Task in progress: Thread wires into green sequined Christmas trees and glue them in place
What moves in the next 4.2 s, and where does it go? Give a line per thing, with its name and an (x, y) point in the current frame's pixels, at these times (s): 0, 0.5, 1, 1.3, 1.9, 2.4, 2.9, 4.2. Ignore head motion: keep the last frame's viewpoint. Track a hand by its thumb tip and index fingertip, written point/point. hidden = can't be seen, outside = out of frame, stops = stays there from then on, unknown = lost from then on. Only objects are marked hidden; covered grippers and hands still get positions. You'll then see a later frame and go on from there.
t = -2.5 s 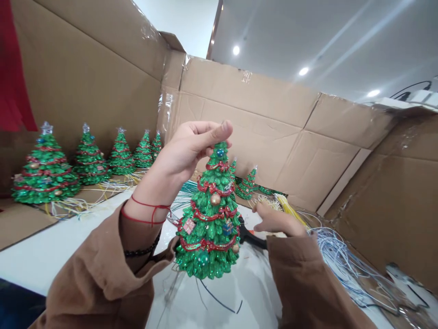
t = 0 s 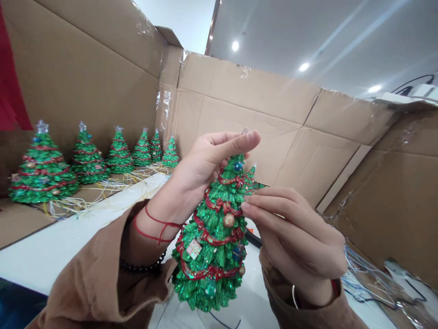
green sequined Christmas tree: (214, 242) (214, 240) (205, 209) (174, 176) (197, 202) (205, 217) (206, 217) (209, 213)
long silver-white tweezers: hidden hidden hidden hidden (235, 181) (337, 169) (333, 176) (333, 187)
left hand: (265, 133)/(244, 151) (266, 131)/(246, 149) (212, 90)/(218, 113) (168, 74)/(181, 93) (228, 108)/(226, 115) (242, 118)/(237, 124) (248, 119)/(239, 122) (253, 122)/(241, 119)
right hand: (257, 214)/(239, 216) (259, 211)/(243, 217) (262, 187)/(260, 195) (213, 223)/(209, 223) (245, 191)/(241, 191) (271, 183)/(274, 171) (266, 187)/(266, 178) (265, 194)/(262, 188)

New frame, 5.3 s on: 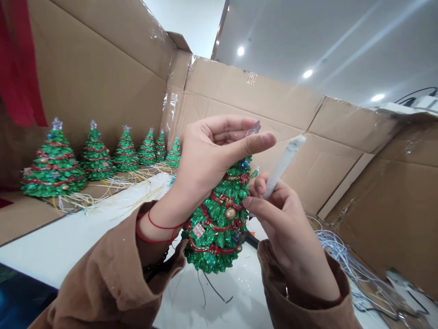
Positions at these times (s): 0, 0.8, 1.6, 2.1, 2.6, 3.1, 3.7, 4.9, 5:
green sequined Christmas tree: (219, 218) (220, 220) (220, 221) (218, 208) (216, 198) (216, 204) stops
long silver-white tweezers: (281, 168) (349, 185) (338, 190) (331, 195) (261, 185) (244, 197) (242, 202) stops
left hand: (284, 138)/(261, 129) (262, 127)/(253, 128) (273, 134)/(256, 134) (257, 132)/(245, 129) (239, 158)/(234, 151) (236, 175)/(232, 169) (230, 184)/(228, 177) (228, 189)/(224, 192) (228, 189)/(224, 192)
right hand: (243, 201)/(263, 200) (355, 177)/(319, 165) (307, 195)/(273, 194) (287, 188)/(260, 190) (245, 182)/(233, 187) (232, 192)/(225, 199) stops

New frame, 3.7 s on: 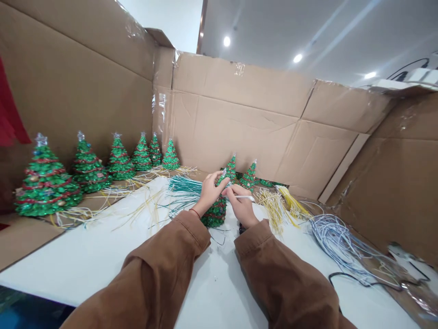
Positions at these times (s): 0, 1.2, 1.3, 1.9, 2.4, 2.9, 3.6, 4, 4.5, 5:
left hand: (229, 180)/(226, 173) (227, 185)/(224, 188) stops

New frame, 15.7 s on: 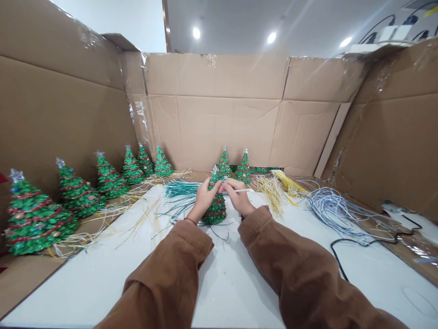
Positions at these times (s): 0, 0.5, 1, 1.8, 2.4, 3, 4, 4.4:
green sequined Christmas tree: (214, 201) (214, 201) (214, 200) (214, 201) (212, 200) (199, 200) (208, 201) (208, 202)
long silver-white tweezers: (240, 190) (240, 190) (240, 190) (240, 191) (240, 181) (225, 220) stops
left hand: (220, 182)/(217, 186) (220, 181)/(217, 186) (220, 182)/(217, 186) (220, 182)/(217, 186) (219, 183)/(213, 184) (189, 172)/(202, 178) (208, 181)/(206, 176) (198, 177)/(198, 177)
right hand: (224, 185)/(221, 195) (224, 185)/(221, 195) (224, 185)/(222, 195) (224, 184)/(222, 195) (230, 182)/(233, 183) (209, 215)/(202, 188) (210, 212)/(205, 195) (223, 193)/(219, 187)

